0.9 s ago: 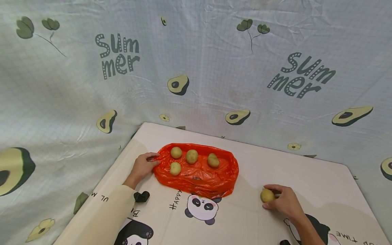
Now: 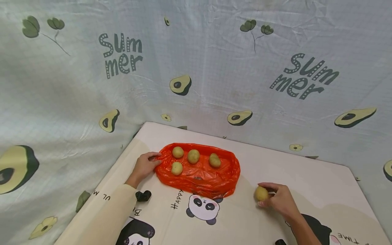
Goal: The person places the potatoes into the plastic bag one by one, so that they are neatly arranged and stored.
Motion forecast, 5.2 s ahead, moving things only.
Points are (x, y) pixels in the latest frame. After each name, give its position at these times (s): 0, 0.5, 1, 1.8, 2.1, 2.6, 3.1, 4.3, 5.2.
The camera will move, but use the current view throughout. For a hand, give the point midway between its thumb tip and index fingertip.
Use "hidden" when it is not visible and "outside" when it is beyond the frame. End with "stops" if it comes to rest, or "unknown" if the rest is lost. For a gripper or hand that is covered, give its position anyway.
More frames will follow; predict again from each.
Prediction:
small yellow potato: (261, 194) (255, 191) (247, 182) (234, 172) (228, 168) (219, 167) (212, 170) (206, 170) (203, 171)
right hand: (255, 195) (249, 191) (241, 181) (228, 170) (222, 167) (213, 166) (206, 168) (201, 169) (198, 170)

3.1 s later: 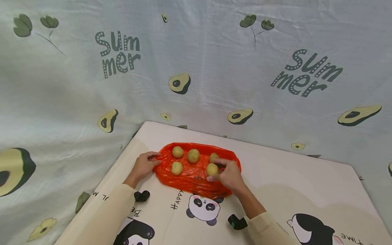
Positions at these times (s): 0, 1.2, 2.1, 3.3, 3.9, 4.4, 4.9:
small yellow potato: (212, 169) (206, 170) (204, 171) (203, 172) stops
right hand: (207, 168) (201, 169) (198, 170) (198, 172) stops

